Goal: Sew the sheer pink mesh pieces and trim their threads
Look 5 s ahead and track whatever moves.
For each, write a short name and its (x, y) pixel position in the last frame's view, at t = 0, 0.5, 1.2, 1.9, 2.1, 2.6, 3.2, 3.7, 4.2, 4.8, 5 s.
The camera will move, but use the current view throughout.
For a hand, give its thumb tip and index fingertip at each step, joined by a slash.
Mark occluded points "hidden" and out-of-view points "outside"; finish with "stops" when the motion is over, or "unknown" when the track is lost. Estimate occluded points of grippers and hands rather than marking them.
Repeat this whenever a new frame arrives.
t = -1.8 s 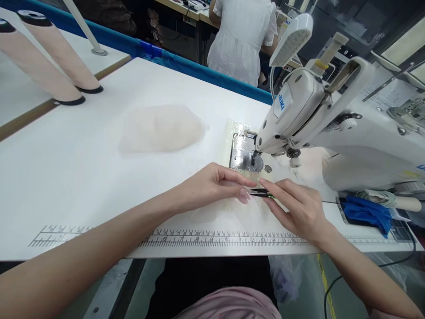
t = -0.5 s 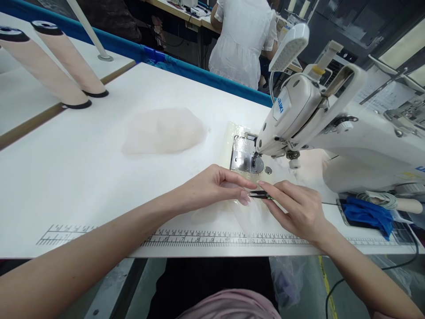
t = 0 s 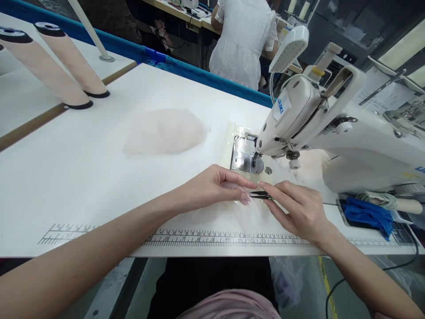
green thread snips: (264, 195) (263, 195) (262, 196) (261, 196) (260, 197) (296, 206) (275, 203) (291, 216) (375, 262) (297, 222) (296, 232)
sheer pink mesh piece: (236, 207) (235, 208) (235, 208) (234, 209) (234, 209) (239, 207) (244, 204) (246, 206) (241, 206) (244, 204) (245, 209)
left hand: (252, 197)/(261, 189) (252, 201)/(259, 189) (251, 202)/(258, 190) (250, 197)/(257, 193) (251, 199)/(259, 192) (254, 194)/(256, 185) (258, 191)/(258, 185) (257, 190)/(257, 184) (256, 190)/(257, 175) (254, 195)/(255, 199) (252, 200)/(254, 208)
right hand: (269, 200)/(262, 186) (270, 200)/(262, 187) (269, 199)/(262, 188) (268, 199)/(261, 190) (270, 199)/(261, 192) (267, 209)/(273, 204) (251, 203)/(256, 204) (274, 209)/(268, 214) (336, 257)/(322, 237) (269, 219)/(267, 219) (270, 235)/(267, 219)

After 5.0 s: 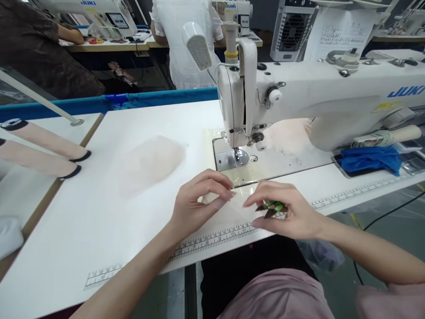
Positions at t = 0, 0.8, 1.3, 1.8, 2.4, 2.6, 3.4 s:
green thread snips: (274, 208) (247, 189) (246, 190) (243, 191) (254, 198) (254, 199) (366, 208)
sheer pink mesh piece: (224, 206) (222, 202) (221, 202) (220, 202) (220, 200) (220, 200) (211, 190)
left hand: (230, 195)/(232, 202) (231, 192)/(225, 200) (231, 192)/(224, 200) (231, 193)/(223, 200) (229, 190)/(219, 197) (228, 191)/(218, 196) (219, 177)/(217, 178)
right hand: (251, 220)/(245, 207) (244, 196)/(240, 184) (244, 196)/(240, 185) (243, 194)/(239, 187) (231, 199)/(228, 197) (231, 198)/(228, 198) (342, 211)/(330, 199)

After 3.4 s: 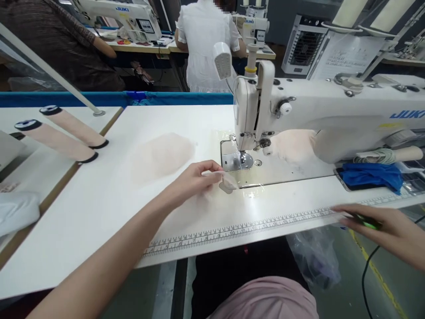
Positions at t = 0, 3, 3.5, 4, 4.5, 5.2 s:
green thread snips: (364, 221) (308, 180) (306, 176) (314, 182) stops
sheer pink mesh piece: (216, 188) (185, 187) stops
metal bobbin case: hidden hidden hidden hidden (251, 273) (278, 224)
right hand: (340, 221)/(329, 209) (304, 184)/(298, 174) (306, 180)/(301, 172) (309, 222)/(297, 204) (259, 268)/(241, 261) (279, 222)/(270, 215)

